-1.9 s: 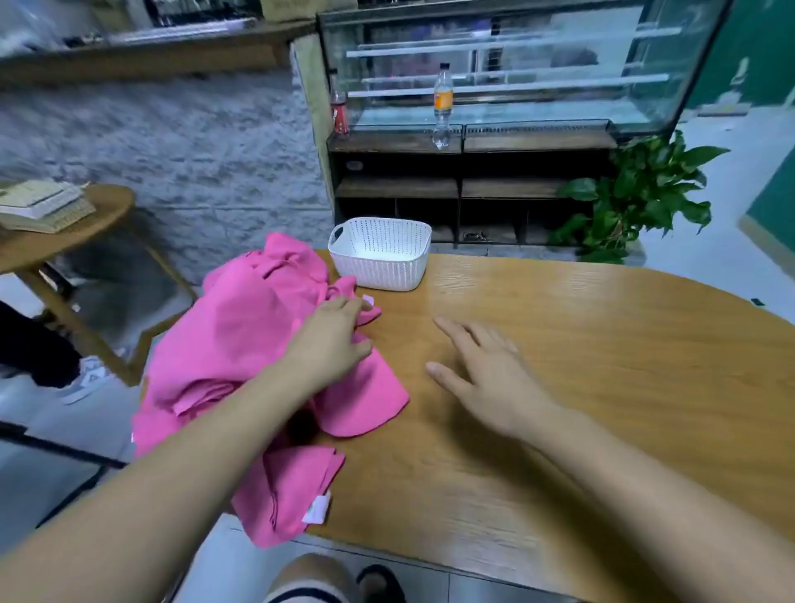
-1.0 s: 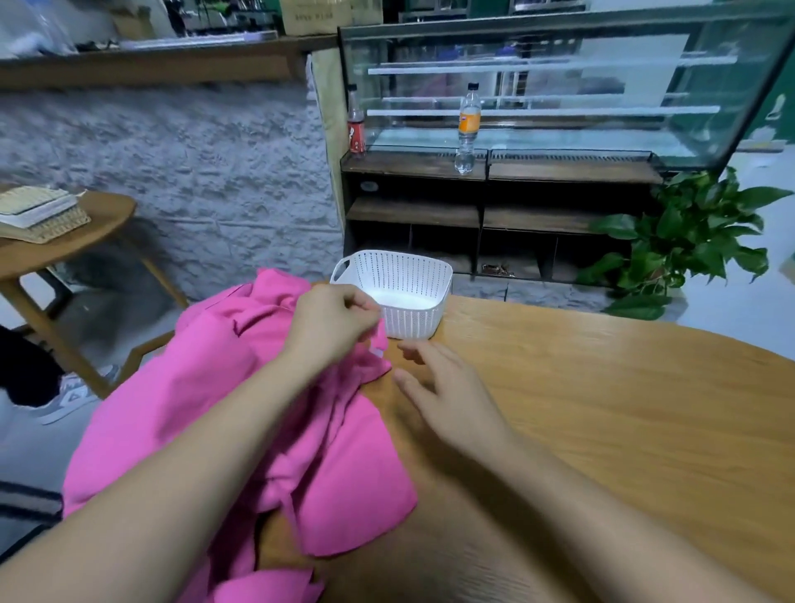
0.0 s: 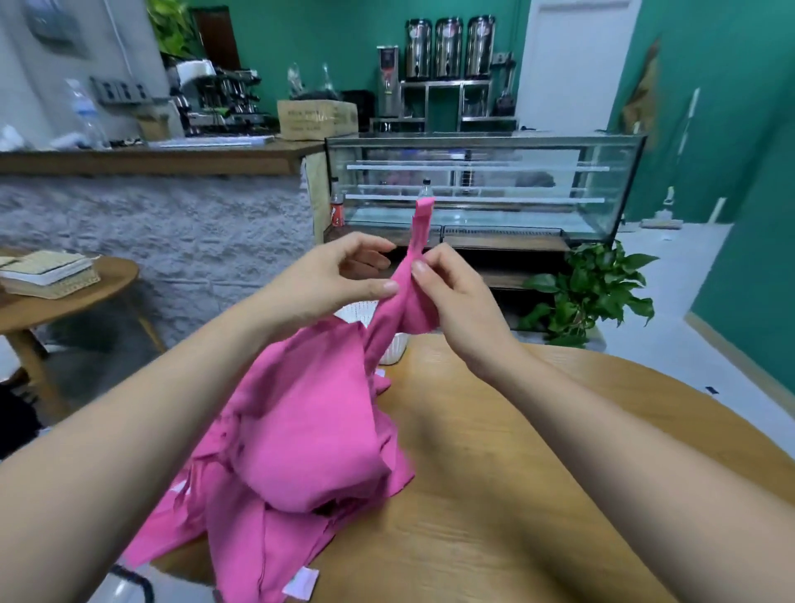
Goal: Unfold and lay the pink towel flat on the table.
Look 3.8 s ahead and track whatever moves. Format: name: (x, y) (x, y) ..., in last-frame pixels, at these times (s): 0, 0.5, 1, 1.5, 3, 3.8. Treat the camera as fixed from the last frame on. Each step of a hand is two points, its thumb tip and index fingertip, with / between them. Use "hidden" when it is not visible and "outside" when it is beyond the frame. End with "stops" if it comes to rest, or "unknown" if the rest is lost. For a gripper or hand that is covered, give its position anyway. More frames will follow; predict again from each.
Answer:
pink towel: (329, 416) (443, 423) (451, 401) (459, 367) (467, 396) (500, 400)
left hand: (395, 292)/(394, 256) (441, 247)/(445, 228) (458, 220)/(456, 204) (404, 217)/(402, 220) (499, 153)/(500, 173) (595, 215)/(551, 174)
right hand: (416, 266)/(418, 285) (463, 164)/(461, 180) (540, 157)/(540, 168) (617, 88)/(617, 111) (610, 167)/(603, 183) (565, 132)/(569, 165)

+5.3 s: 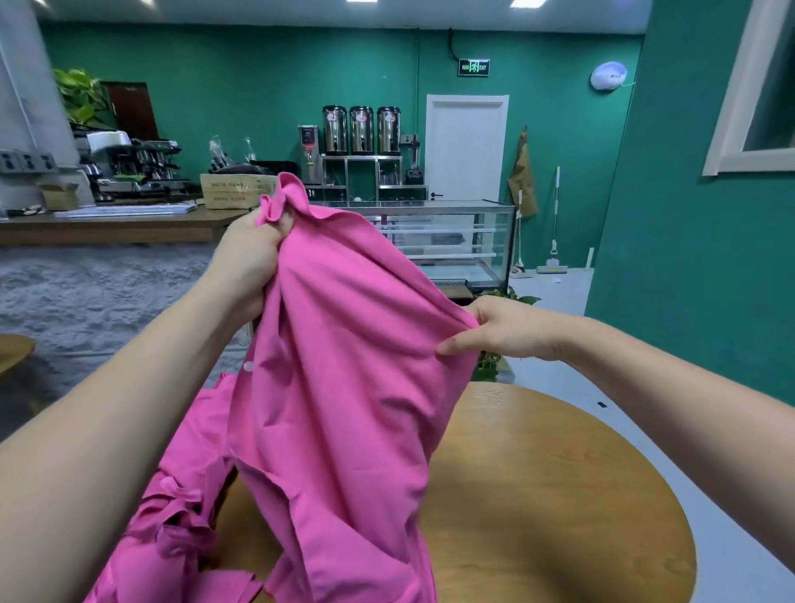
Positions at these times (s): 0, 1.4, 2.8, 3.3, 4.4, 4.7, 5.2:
pink towel: (345, 398) (411, 483) (456, 467) (449, 478) (445, 496) (444, 496) (443, 484)
left hand: (300, 207)/(311, 215) (391, 294)/(367, 299) (393, 314)/(361, 296) (389, 352)/(369, 326) (393, 462)/(380, 437) (381, 452)/(375, 441) (383, 546)/(378, 526)
right hand: (438, 349)/(457, 359) (484, 330)/(499, 324) (541, 299)/(542, 306) (512, 332)/(518, 336) (474, 474)/(480, 457) (475, 467)/(478, 454) (451, 538)/(448, 521)

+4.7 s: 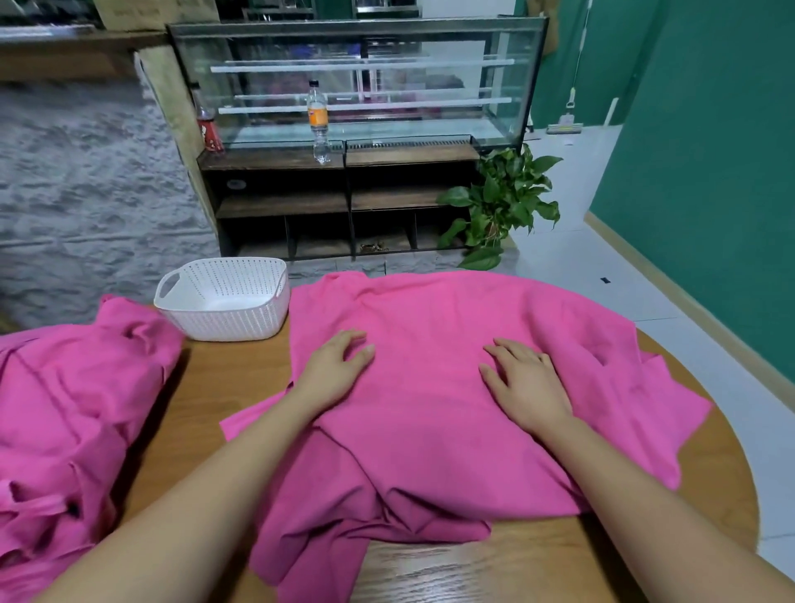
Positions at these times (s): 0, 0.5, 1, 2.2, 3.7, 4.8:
pink towel: (447, 398) (453, 404) (453, 419) (467, 434) (445, 428) (444, 424)
left hand: (371, 353)/(364, 339) (376, 482)/(369, 458) (394, 551)/(401, 527) (393, 551)/(384, 536) (397, 471)/(388, 425) (409, 388)/(387, 346)
right hand: (486, 366)/(489, 350) (462, 464)/(458, 442) (438, 542)/(440, 522) (482, 504)/(466, 449) (498, 465)/(478, 455) (482, 413)/(493, 385)

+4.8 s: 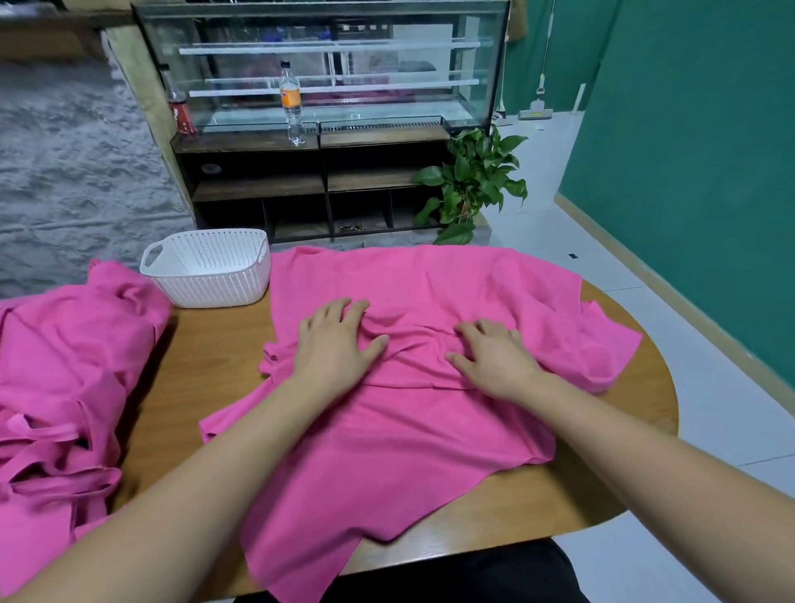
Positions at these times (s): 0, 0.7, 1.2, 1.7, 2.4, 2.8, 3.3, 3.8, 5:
pink towel: (416, 367) (389, 340) (402, 348) (423, 371) (407, 361) (398, 354) (391, 356) (392, 352) (386, 352)
left hand: (384, 334)/(363, 301) (353, 282)/(337, 273) (410, 327)/(404, 307) (438, 393)/(432, 373) (432, 381)/(431, 353) (435, 384)/(446, 353) (442, 396)/(451, 363) (441, 398)/(451, 366) (444, 404)/(454, 375)
right hand: (449, 355)/(460, 333) (428, 291)/(439, 280) (439, 301)/(451, 281) (469, 361)/(475, 334) (434, 303)/(448, 309) (419, 277)/(432, 273) (370, 285)/(385, 294) (361, 276)/(376, 276) (406, 266)/(406, 257)

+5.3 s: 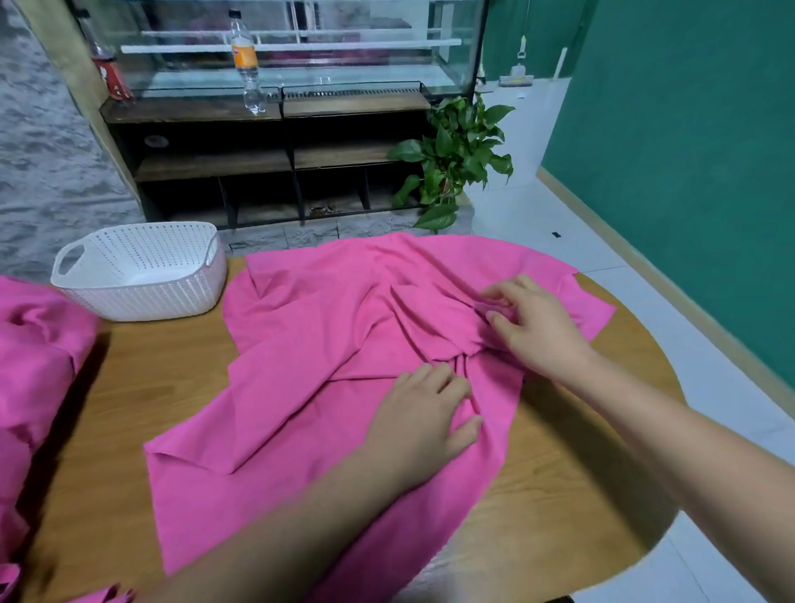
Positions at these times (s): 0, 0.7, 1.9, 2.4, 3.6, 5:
pink towel: (360, 367) (361, 369) (418, 387) (389, 375) (416, 361) (452, 351)
left hand: (476, 418)/(462, 399) (504, 424)/(503, 414) (365, 290)/(349, 273) (347, 273)/(332, 258) (495, 266)/(491, 257) (522, 244)/(513, 232)
right hand: (497, 317)/(487, 300) (548, 397)/(547, 374) (469, 339)/(464, 327) (422, 327)/(423, 310) (431, 364)/(429, 343) (429, 374)/(431, 368)

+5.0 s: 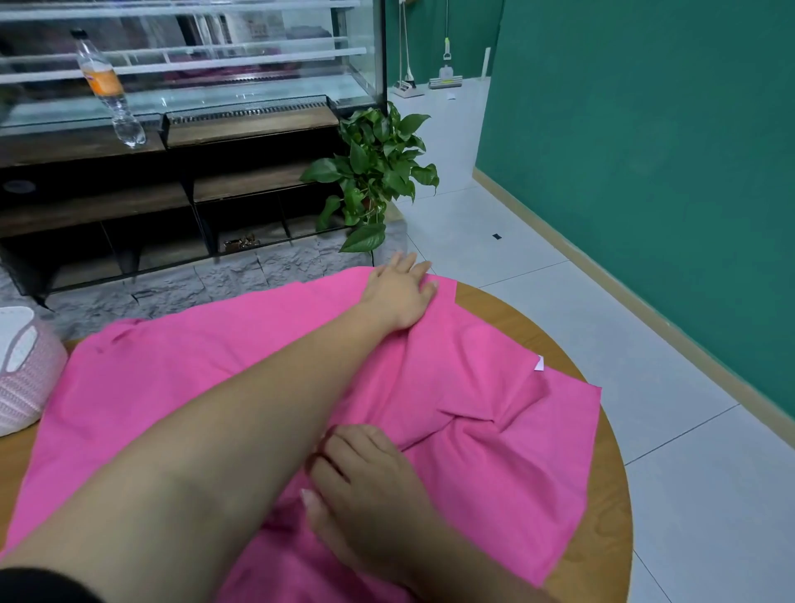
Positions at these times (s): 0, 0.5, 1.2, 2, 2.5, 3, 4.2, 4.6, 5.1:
pink towel: (354, 429) (304, 465) (319, 469) (344, 446) (339, 454) (320, 491) (305, 516) (325, 518) (329, 500)
left hand: (433, 280)/(425, 263) (368, 365)/(354, 332) (381, 386)/(376, 349) (379, 381)/(375, 345) (371, 381)/(367, 351) (378, 424)/(373, 393) (385, 474)/(382, 424) (397, 474)/(389, 422) (357, 450)/(344, 403)
right hand: (309, 485)/(317, 469) (315, 485)/(321, 466) (491, 310)/(485, 313) (515, 238)/(513, 238) (510, 306)/(523, 322) (561, 412)/(568, 370) (588, 434)/(615, 437) (682, 481)/(701, 479) (392, 440)/(407, 404)

